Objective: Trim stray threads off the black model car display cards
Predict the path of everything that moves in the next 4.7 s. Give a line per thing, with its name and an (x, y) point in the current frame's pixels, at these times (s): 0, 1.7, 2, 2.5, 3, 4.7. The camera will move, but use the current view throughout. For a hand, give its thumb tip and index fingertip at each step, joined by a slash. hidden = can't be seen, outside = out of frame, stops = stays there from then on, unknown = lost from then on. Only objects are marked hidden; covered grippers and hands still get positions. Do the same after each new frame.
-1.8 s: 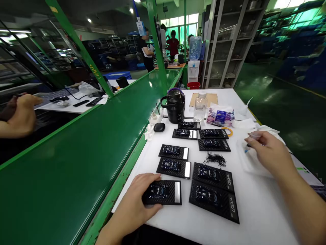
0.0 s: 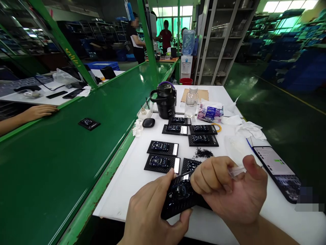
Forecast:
black model car display card: (182, 194) (169, 128) (173, 130) (179, 132) (186, 137) (175, 139)
clear syringe with blue tip: (234, 171) (238, 142) (238, 141) (242, 140) (258, 131) (312, 156)
left hand: (179, 203)/(173, 172) (164, 139)/(168, 123) (162, 138)/(169, 123) (161, 138)/(169, 125) (160, 141)/(168, 127) unknown
right hand: (258, 150)/(234, 190) (238, 129)/(235, 135) (238, 129)/(234, 134) (243, 126)/(242, 129) (265, 130)/(270, 122) outside/(314, 171)

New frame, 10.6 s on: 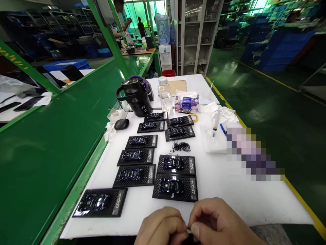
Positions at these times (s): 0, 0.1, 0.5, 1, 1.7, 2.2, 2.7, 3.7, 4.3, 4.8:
black model car display card: (175, 187) (175, 187) (179, 191) (178, 190) (176, 193) (175, 191) (175, 192) (177, 196) (176, 207) outside
right hand: (192, 227)/(188, 226) (195, 209)/(188, 199) (197, 209)/(188, 189) (193, 212)/(181, 193) (193, 212)/(181, 193) (191, 212)/(179, 194) (194, 214)/(182, 196) (193, 213)/(180, 199) (201, 183)/(193, 175) (194, 149)/(193, 154)

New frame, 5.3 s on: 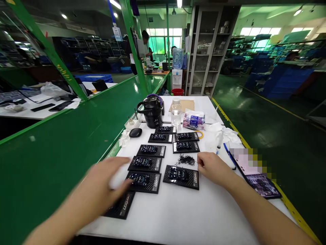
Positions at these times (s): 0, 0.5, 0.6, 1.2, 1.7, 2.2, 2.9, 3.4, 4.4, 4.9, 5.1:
black model car display card: (181, 177) (179, 183) (177, 189) (182, 192) (182, 192) (182, 192) (181, 190) (183, 196) stops
right hand: (202, 164)/(201, 168) (194, 167)/(192, 171) (190, 172)/(188, 175) (181, 184)/(182, 180) (183, 184)/(184, 190) (188, 196)/(191, 200) (195, 200)/(187, 182) (197, 215)/(187, 194) (198, 213)/(184, 197) stops

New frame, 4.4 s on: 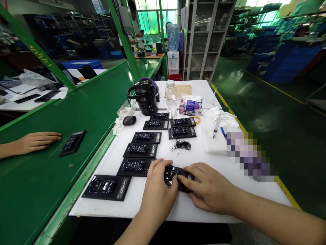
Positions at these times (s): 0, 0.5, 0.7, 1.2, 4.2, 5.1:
black model car display card: (177, 178) (177, 178) (177, 177) (178, 177) (73, 183) (181, 182)
left hand: (171, 175)/(172, 164) (172, 174)/(170, 158) (172, 174)/(171, 159) (172, 173)/(172, 160) (67, 193)/(50, 173) unknown
right hand: (192, 193)/(179, 180) (192, 195)/(180, 179) (193, 194)/(180, 180) (193, 193)/(179, 180) (188, 148)/(185, 149) (175, 179)/(171, 171)

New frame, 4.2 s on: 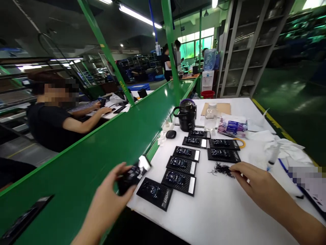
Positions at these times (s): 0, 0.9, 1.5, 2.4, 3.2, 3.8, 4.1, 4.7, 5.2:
black model car display card: (133, 176) (222, 209) stops
clear syringe with blue tip: (274, 157) (274, 157) (274, 157) (274, 157) (271, 156) (282, 210) (277, 210) (271, 208) (271, 209)
tiny black thread-like piece: hidden (217, 196) (221, 194) (233, 183) (224, 228) (223, 231) stops
right hand: (234, 172)/(229, 172) (223, 203)/(220, 193) (224, 201)/(226, 204) (234, 189)/(237, 193) (263, 148)/(261, 144) (324, 204)/(285, 230) (294, 196)/(277, 224) (282, 192)/(270, 222) (280, 193)/(270, 223)

